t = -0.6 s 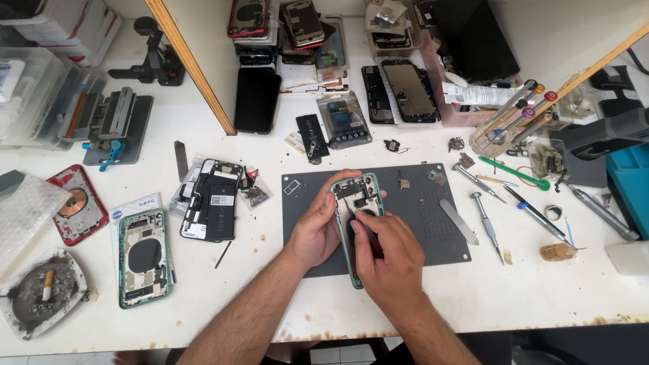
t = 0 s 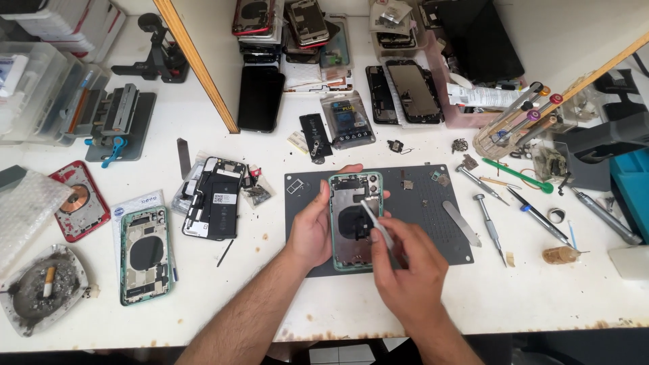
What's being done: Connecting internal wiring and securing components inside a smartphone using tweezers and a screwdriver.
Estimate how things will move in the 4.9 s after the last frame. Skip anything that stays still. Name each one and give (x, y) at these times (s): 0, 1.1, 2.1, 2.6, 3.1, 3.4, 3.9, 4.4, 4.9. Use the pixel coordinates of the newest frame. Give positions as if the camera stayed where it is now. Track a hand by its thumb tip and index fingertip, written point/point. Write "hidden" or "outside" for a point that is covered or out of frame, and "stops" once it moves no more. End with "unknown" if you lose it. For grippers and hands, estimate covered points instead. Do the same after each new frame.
green phone housing: (355, 222) (351, 222) (355, 225) (356, 226) (357, 226) (358, 226) (361, 229) stops
metal tweezers: (380, 228) (395, 219) (399, 226) (401, 227) (394, 218) (391, 217) (393, 218) (395, 221) (406, 220)
left hand: (326, 182)/(362, 170) (338, 194)/(363, 174) (343, 195)/(373, 180) (357, 207)/(373, 181) (340, 197)/(368, 175) (346, 198)/(374, 175) (354, 204)/(380, 178) (355, 205)/(377, 179) (358, 209)/(379, 182)
right hand: (377, 232)/(379, 223) (397, 229)/(394, 214) (401, 230)/(396, 217) (404, 233)/(399, 221) (382, 216)/(380, 200) stops

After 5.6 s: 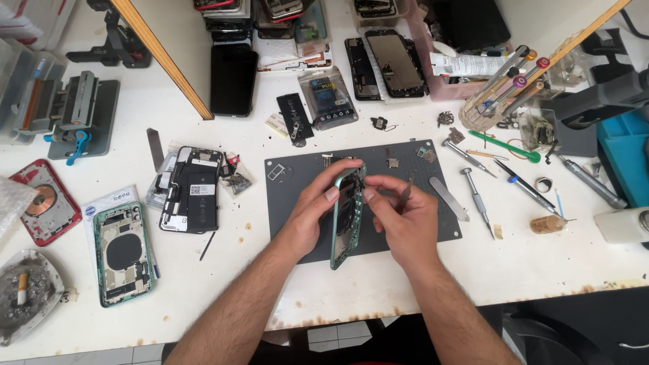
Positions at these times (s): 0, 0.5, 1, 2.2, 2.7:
green phone housing: (348, 216) (342, 213) (336, 212) stops
metal tweezers: (404, 197) (396, 201) (384, 184) (386, 187) (387, 180)
left hand: (335, 190)/(356, 162) (319, 184)/(351, 162) (316, 183)/(356, 166) (320, 178)/(359, 168) (316, 163)/(357, 161)
right hand: (369, 194)/(368, 181) (361, 197)/(364, 184) (393, 193)/(388, 182) (377, 187)/(371, 177) (381, 184)/(378, 174)

